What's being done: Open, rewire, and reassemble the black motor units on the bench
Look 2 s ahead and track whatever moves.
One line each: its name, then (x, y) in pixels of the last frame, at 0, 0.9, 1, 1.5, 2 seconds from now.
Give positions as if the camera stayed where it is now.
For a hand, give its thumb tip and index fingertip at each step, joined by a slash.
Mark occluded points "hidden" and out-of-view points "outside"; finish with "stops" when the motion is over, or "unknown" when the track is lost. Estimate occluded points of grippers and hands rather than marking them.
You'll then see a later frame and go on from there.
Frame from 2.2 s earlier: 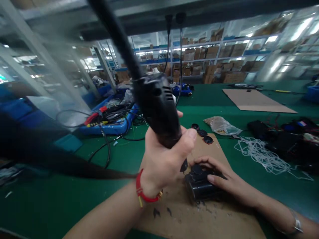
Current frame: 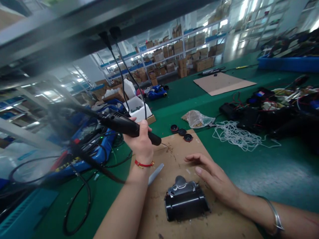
black electric screwdriver: (129, 127) (141, 147) (141, 147) (170, 144) (187, 148)
closed black motor unit: (186, 201) (186, 201) (186, 201) (185, 195) (190, 195)
left hand: (145, 121)/(136, 119) (154, 136)/(152, 146) (155, 138)/(153, 147) (191, 142)/(178, 129) (209, 154)/(198, 142)
right hand: (195, 168)/(188, 159) (192, 172)/(193, 173) (192, 174)/(192, 168) (193, 230)/(174, 222) (183, 227)/(170, 217)

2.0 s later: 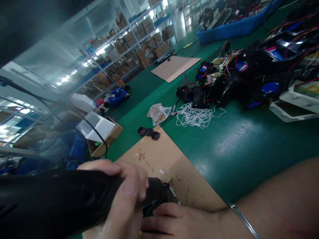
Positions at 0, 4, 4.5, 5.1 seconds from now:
black electric screwdriver: (80, 199) (105, 233) stops
right hand: outside outside (264, 19)/(267, 5) (196, 54)/(197, 50)

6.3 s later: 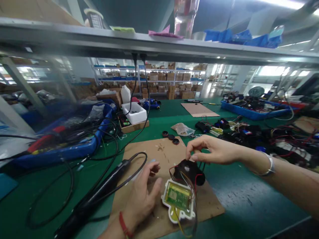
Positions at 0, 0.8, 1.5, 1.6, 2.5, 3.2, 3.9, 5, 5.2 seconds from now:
open black motor housing with wires: (190, 173) (191, 173) (179, 170) (178, 174) (183, 179) (189, 186) (190, 192) (196, 191) (190, 181)
white cover with green circuit board: (179, 199) (171, 179) (178, 185) stops
round black cap with red seal: (176, 141) (176, 141) (176, 137) (175, 138) (176, 168) (180, 176) (180, 176) (185, 172) (180, 170)
left hand: (159, 178)/(158, 166) (159, 174)/(164, 174) (180, 141)/(181, 138) (177, 139)/(180, 133) (184, 174)/(180, 156) (181, 180)/(185, 165) (181, 180)/(185, 168) (180, 180)/(190, 175) (181, 179)/(182, 162)
right hand: (192, 161)/(189, 162) (189, 161)/(186, 158) (188, 172)/(176, 156) (189, 173)/(178, 161) (187, 179)/(176, 165) (190, 181)/(186, 184) (191, 176)/(195, 179) (190, 170)/(189, 182) (189, 173)/(181, 174)

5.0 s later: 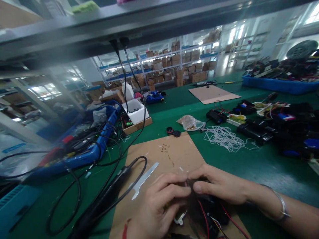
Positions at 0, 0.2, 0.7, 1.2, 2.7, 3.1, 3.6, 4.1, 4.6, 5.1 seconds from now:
open black motor housing with wires: (207, 206) (197, 193) (213, 209) hidden (199, 201) (212, 214) (200, 178) (198, 180) (198, 189) (200, 187)
flat silver wrench: (145, 179) (145, 179) (145, 179) (145, 179) (145, 179) (145, 179) (144, 180) (157, 195) (155, 203) (162, 199)
round black cap with red seal: (188, 186) (182, 184) (195, 195) (198, 196) (176, 195) (195, 202) (184, 172) (184, 176) (183, 186) (185, 184)
left hand: (181, 200)/(193, 195) (182, 197)/(183, 175) (183, 206)/(194, 200) (187, 211)/(198, 200) (185, 202)/(182, 181) (185, 217)/(189, 192) (138, 197)/(137, 189) (148, 197)/(150, 214) (155, 214)/(151, 213) (155, 209)/(158, 209)
right hand: (192, 191)/(194, 201) (191, 196)/(184, 188) (197, 186)/(193, 196) unknown

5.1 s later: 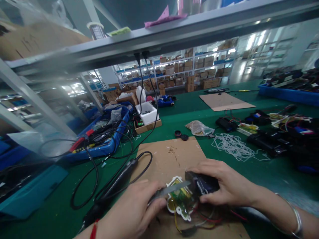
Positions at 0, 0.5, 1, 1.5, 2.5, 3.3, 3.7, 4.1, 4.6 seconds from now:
open black motor housing with wires: (204, 185) (204, 197) (215, 188) (209, 178) (202, 169) (202, 167) (202, 171) (198, 176) (198, 177)
white cover with green circuit board: (180, 198) (180, 198) (180, 198) (185, 199) (192, 195) stops
flat silver wrench: (169, 190) (175, 203) (178, 177) (168, 178) (149, 181) (149, 181) (149, 181) (149, 181) hidden
round black cap with red seal: (190, 181) (191, 189) (196, 177) (198, 174) (202, 152) hidden hidden hidden hidden
round black cap with red seal: (184, 137) (184, 137) (184, 137) (184, 137) (184, 137) (194, 157) (189, 163) (187, 167) (187, 168)
left hand: (163, 196)/(165, 198) (180, 217)/(173, 226) (160, 183)/(166, 187) (177, 177)/(179, 166) (189, 171)/(187, 167) (200, 161)/(200, 150) (194, 168)/(196, 161) (192, 172)/(193, 165) (192, 172)/(191, 164)
right hand: (200, 203)/(188, 176) (202, 218)/(188, 179) (203, 188)/(195, 183) (203, 191)/(198, 167) (202, 163)/(194, 156) (200, 174)/(195, 158) (198, 182)/(188, 161) (193, 184)/(188, 167) (193, 183)/(189, 169)

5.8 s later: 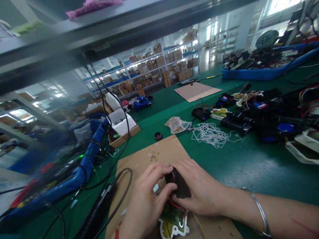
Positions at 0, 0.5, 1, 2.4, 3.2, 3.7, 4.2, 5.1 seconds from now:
left hand: (173, 183)/(175, 174) (171, 184)/(177, 175) (170, 185)/(177, 179) (167, 182)/(179, 174) (166, 185)/(181, 178) (165, 186)/(178, 171) (169, 185)/(173, 170) (166, 185)/(178, 173)

